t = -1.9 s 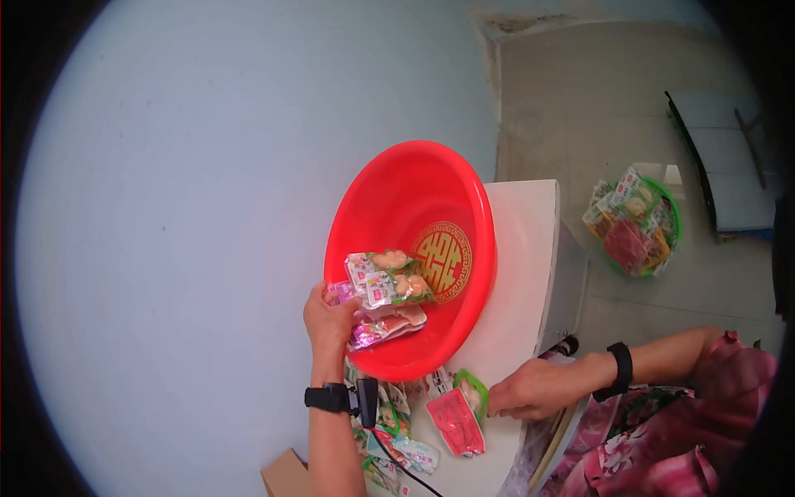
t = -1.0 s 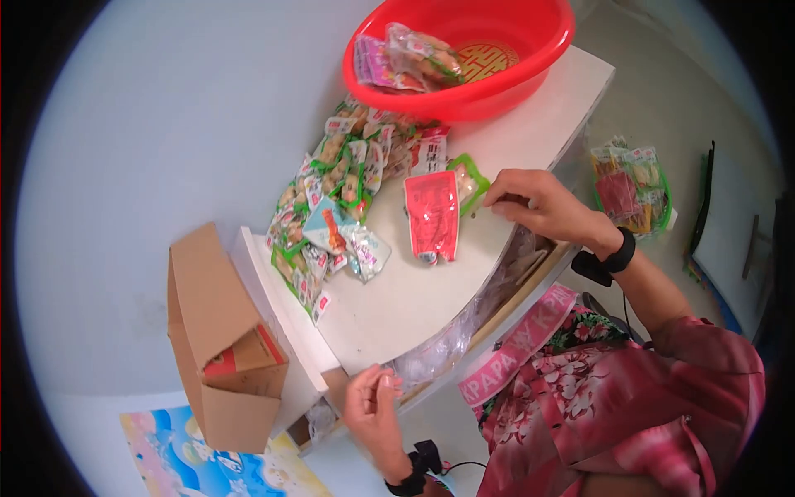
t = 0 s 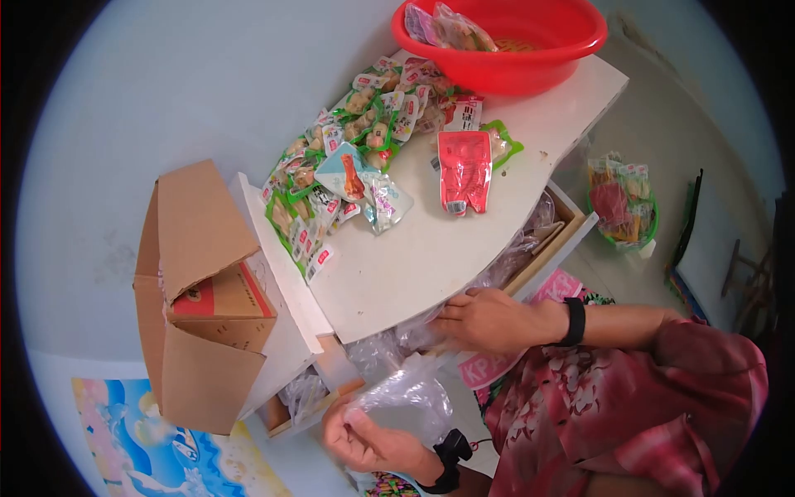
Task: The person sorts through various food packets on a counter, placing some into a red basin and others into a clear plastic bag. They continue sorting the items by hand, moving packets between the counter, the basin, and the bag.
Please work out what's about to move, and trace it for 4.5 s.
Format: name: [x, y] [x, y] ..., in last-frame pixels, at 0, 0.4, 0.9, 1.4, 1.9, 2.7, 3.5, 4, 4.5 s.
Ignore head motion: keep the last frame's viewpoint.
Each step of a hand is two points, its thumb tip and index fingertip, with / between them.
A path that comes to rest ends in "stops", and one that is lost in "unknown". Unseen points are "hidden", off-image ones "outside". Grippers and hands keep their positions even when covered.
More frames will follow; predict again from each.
clear plastic zip bag: [404, 398] [411, 385] [435, 337] [447, 348] [453, 314] [455, 324] [445, 316] [460, 312] [323, 332]
left hand: [346, 409]/[343, 405] [338, 399]/[336, 404] [343, 385]/[354, 382] [427, 412]/[433, 398] [482, 383]/[477, 371] [418, 401]/[415, 383] [385, 379]/[393, 362] [409, 372]/[400, 353] [327, 425]/[311, 426]
right hand: [456, 343]/[438, 324] [494, 364]/[441, 310] [504, 302]/[482, 294] [506, 286]/[486, 289] [497, 245]/[475, 234] [516, 243]/[489, 239] [493, 252]/[486, 249] [484, 234]/[484, 237] [492, 211]/[487, 218]

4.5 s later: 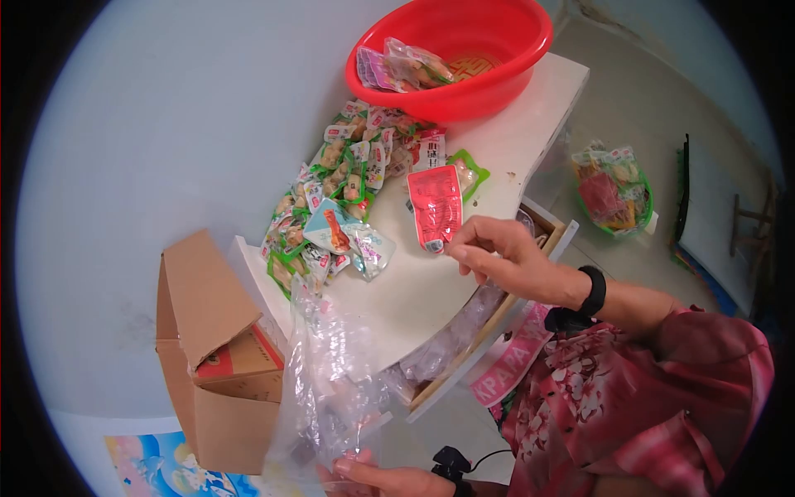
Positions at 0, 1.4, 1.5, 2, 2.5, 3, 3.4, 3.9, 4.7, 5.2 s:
clear plastic zip bag: [327, 379] [363, 332] [351, 348] [334, 310] [337, 304] [339, 309] [337, 309] [357, 313] [435, 298] [408, 305]
green-edged snack packet: hidden hidden hidden hidden hidden hidden [356, 225] [426, 243] [446, 291] [421, 297]
green-edged snack packet: hidden hidden hidden hidden hidden hidden [337, 188] [395, 206] stops
red snack packet: [435, 207] [435, 207] [435, 207] [432, 193] [426, 152] [432, 161] stops
left hand: [337, 457]/[327, 458] [387, 354]/[359, 361] [367, 378]/[343, 385] [374, 335]/[343, 324] [395, 320]/[372, 311] [391, 322]/[373, 310] [389, 318]/[373, 311] [398, 324]/[376, 316] [474, 279]/[464, 267] [458, 280]/[451, 265]
right hand: [456, 254]/[455, 258] [467, 271]/[455, 259] [473, 255]/[463, 246] [460, 247]/[436, 238] [451, 210]/[425, 201] [369, 170]/[348, 168] [388, 201]/[371, 198] [463, 224]/[453, 217] [469, 271]/[469, 272] [462, 279]/[438, 252]

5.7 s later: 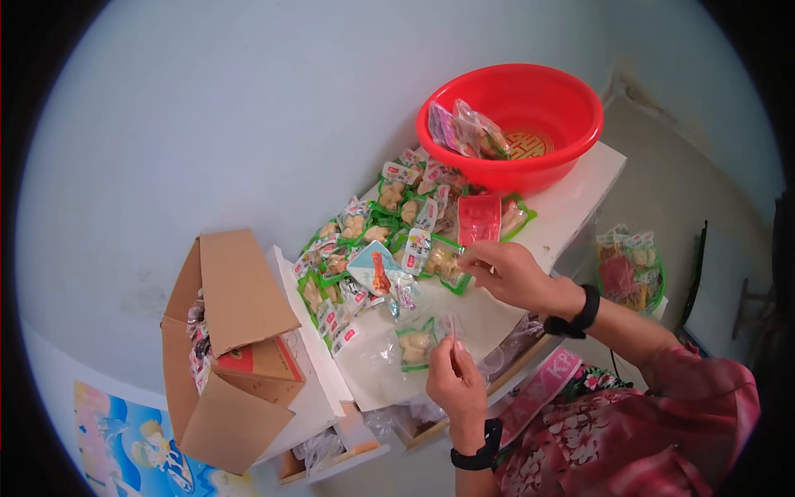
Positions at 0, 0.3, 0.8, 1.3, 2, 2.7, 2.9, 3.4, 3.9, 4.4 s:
clear plastic zip bag: [412, 348] [410, 348] [413, 351] [426, 348] [423, 349] [430, 360] [439, 349] [439, 327] [450, 320] [448, 316]
green-edged snack packet: [422, 344] [419, 344] [422, 345] [427, 343] [428, 343] [419, 357] [418, 353] [404, 324] [409, 323] [423, 322]
green-edged snack packet: [439, 260] [434, 257] [485, 285] [489, 289] [508, 313] [438, 373] [445, 363] [457, 345] [456, 343] [462, 346]
left hand: [459, 345]/[453, 337] [460, 345]/[455, 340] [459, 347]/[457, 342] [460, 346]/[457, 340] [462, 349]/[457, 346] [491, 339]/[483, 331] [459, 364]/[444, 352] [476, 357]/[444, 337] [425, 346]/[392, 332] [435, 350]/[408, 329]
right hand: [474, 275]/[466, 264] [444, 263]/[426, 222] [488, 285]/[480, 274] [520, 292]/[528, 264] [533, 309]/[541, 297] [470, 360]/[460, 354] [467, 351]/[454, 343] [450, 314]/[436, 305] [467, 277]/[463, 263] [456, 314]/[452, 246]

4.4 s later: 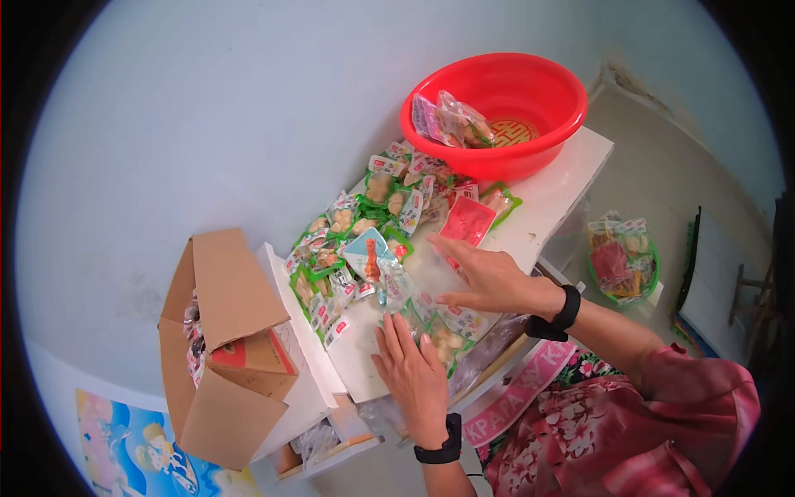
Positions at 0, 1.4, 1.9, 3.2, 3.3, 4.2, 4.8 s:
clear plastic zip bag: [435, 304] [342, 363] [427, 320] [439, 299] [444, 298] [447, 293] [471, 293]
green-edged snack packet: [410, 311] hidden [383, 339] [406, 316] [407, 314] [410, 314] [424, 307]
green-edged snack packet: [451, 334] hidden [415, 354] [439, 336] [441, 334] [443, 335] hidden
green-edged snack packet: hidden hidden [296, 299] [322, 264] [319, 262] [308, 261] [493, 304]
left hand: [424, 339]/[397, 318] [388, 407]/[336, 408] [440, 363]/[383, 352] [344, 277]/[314, 268] [333, 263]/[300, 263] [307, 261]/[306, 263] [452, 315]/[459, 313]
right hand: [442, 302]/[436, 235] [341, 327]/[338, 321] [458, 260]/[457, 277] [480, 264]/[475, 247] [481, 263]/[474, 246] [483, 261]/[477, 245] [518, 287]/[506, 290]

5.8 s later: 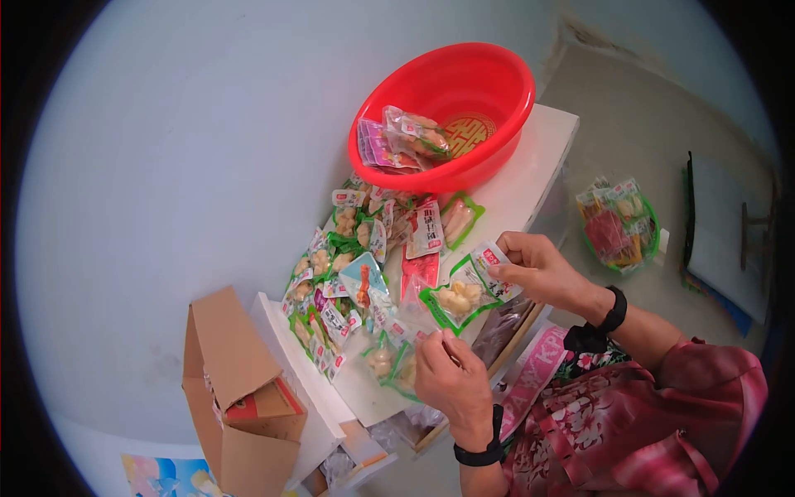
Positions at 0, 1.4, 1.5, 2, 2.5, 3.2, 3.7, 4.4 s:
clear plastic zip bag: [416, 342] [403, 339] [406, 337] [416, 325] [430, 313] [427, 324] [410, 343] [408, 334]
green-edged snack packet: [407, 370] [413, 362] [409, 364] [418, 356] [421, 348] [421, 353] [407, 370] [405, 368]
green-edged snack packet: [468, 291] [366, 347] [366, 347] [378, 335] [395, 306] [386, 335] [362, 357] [373, 343]
green-edged snack packet: hidden [341, 262] [341, 262] [341, 262] [350, 247] [345, 297] [464, 318] [483, 288]
left hand: [448, 333]/[443, 337] [385, 359]/[373, 347] [363, 359]/[353, 350] [334, 301]/[329, 297] [380, 253]/[366, 247] [297, 322]/[305, 318] [494, 368]/[491, 360] [455, 331]/[447, 335]
right hand: [489, 269]/[492, 268] [419, 314]/[406, 304] [438, 308]/[424, 302] [466, 284]/[456, 282] [470, 292]/[460, 288] [491, 275]/[481, 272] [478, 343]/[458, 313] [488, 278]/[479, 278]

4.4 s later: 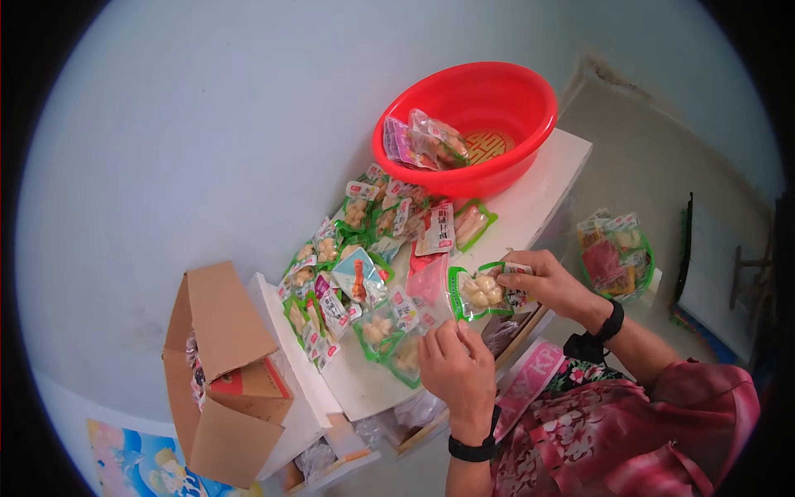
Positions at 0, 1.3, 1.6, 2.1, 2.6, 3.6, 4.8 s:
clear plastic zip bag: [416, 323] [423, 339] [419, 336] [411, 337] [352, 357] [356, 327] [372, 332]
green-edged snack packet: [409, 357] [421, 367] [410, 363] [411, 360] [382, 383] [384, 372] [386, 366]
green-edged snack packet: [384, 324] [387, 336] [383, 334] [382, 335] [340, 375] [414, 334] [420, 327]
green-edged snack packet: [489, 290] [421, 359] [410, 355] [411, 353] [401, 355] [386, 357] [385, 356]
left hand: [462, 325]/[455, 327] [387, 372]/[352, 364] [410, 357]/[369, 348] [416, 357]/[370, 353] [425, 373]/[350, 375] [409, 368]/[370, 354] [384, 355]/[372, 345]
right hand: [499, 277]/[489, 277] [437, 353]/[434, 344] [435, 335]/[440, 328] [441, 328]/[429, 263] [360, 318]/[291, 314] [428, 355]/[403, 260] [386, 309]/[384, 309]

